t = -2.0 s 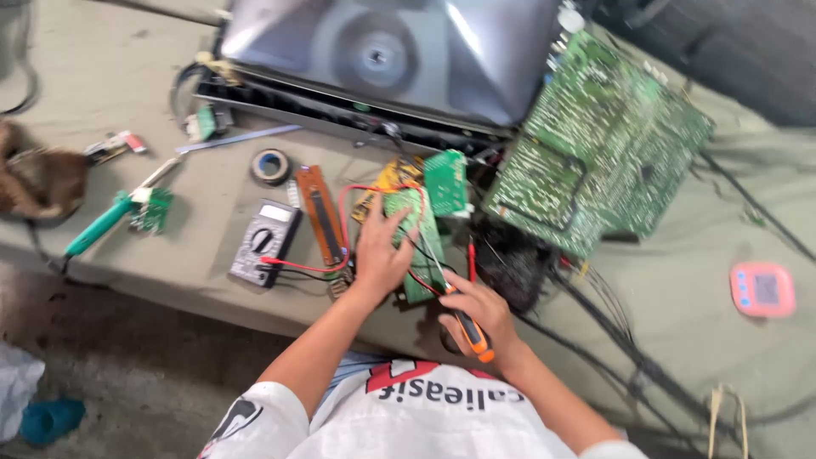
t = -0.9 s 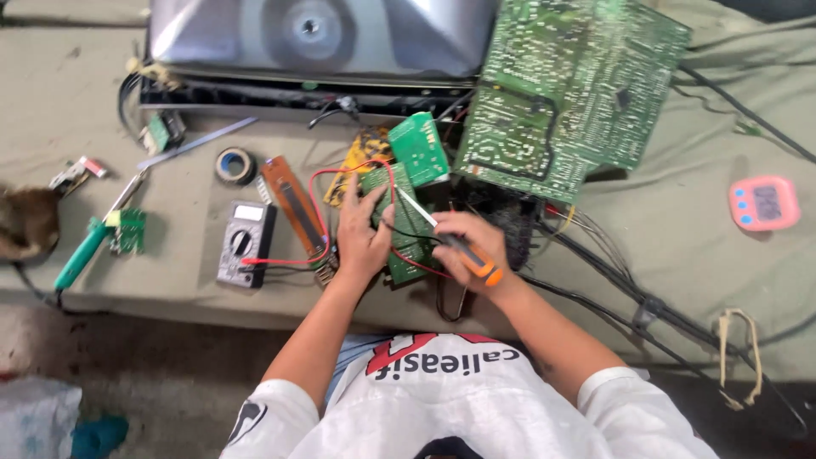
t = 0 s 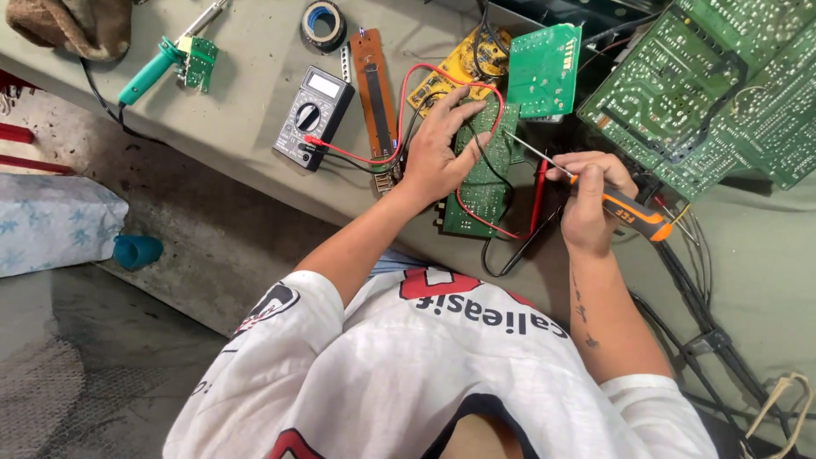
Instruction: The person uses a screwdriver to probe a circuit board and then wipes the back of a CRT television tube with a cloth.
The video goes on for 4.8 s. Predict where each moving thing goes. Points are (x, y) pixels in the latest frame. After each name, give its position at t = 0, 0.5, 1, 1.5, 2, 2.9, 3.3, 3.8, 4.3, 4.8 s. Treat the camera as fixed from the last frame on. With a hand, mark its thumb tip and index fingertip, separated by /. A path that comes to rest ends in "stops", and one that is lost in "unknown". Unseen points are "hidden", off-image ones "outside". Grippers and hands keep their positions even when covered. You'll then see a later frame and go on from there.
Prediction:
left hand: (489, 136)/(485, 103) (484, 139)/(490, 104) (489, 141)/(487, 108) (491, 144)/(494, 109) (491, 148)/(487, 113) (491, 149)/(489, 118) stops
right hand: (592, 162)/(568, 174) (599, 162)/(569, 177) (603, 162)/(569, 180) (606, 154)/(581, 172) (606, 154)/(572, 181) (603, 160)/(567, 182) (597, 162)/(560, 187) (608, 157)/(570, 179) (603, 162)/(566, 185) (615, 156)/(576, 180)

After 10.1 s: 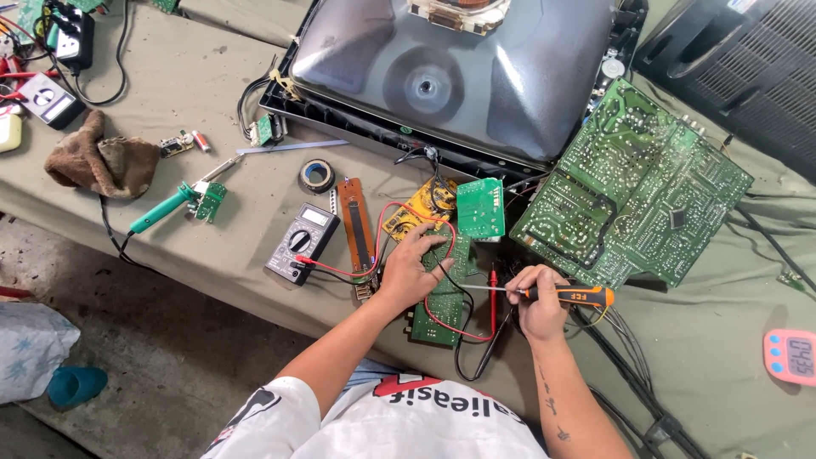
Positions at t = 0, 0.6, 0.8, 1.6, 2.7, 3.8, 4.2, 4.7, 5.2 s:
right hand: (546, 267)/(522, 291) (532, 270)/(512, 290) (528, 272)/(511, 293) (530, 275)/(507, 292) (546, 274)/(524, 293) stops

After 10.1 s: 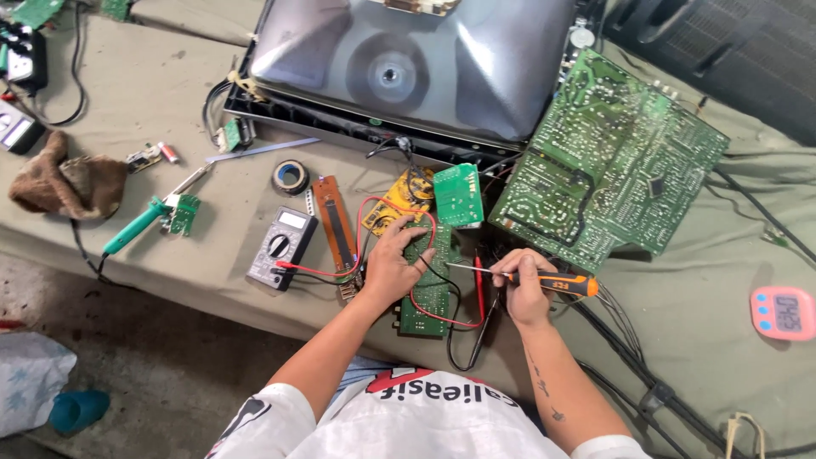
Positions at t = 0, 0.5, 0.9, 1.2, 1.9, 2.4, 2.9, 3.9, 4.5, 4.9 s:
right hand: (528, 254)/(506, 274) (524, 257)/(503, 277) (514, 255)/(497, 278) (513, 254)/(498, 277) (509, 248)/(489, 269) (526, 248)/(510, 270) (526, 247)/(509, 268) (517, 248)/(500, 269) (515, 250)/(489, 275) (511, 255)/(495, 277)

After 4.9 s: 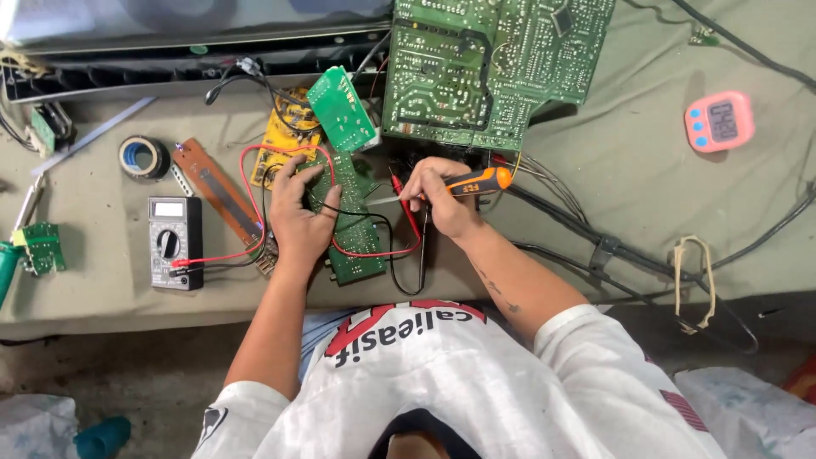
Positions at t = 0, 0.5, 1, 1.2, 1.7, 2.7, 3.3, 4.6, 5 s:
right hand: (419, 170)/(412, 199) (418, 169)/(413, 198) (419, 168)/(413, 196) (426, 167)/(416, 194) (436, 160)/(424, 189) (437, 158)/(421, 186) (418, 165)/(411, 195) (426, 160)/(418, 189) (428, 158)/(418, 187)

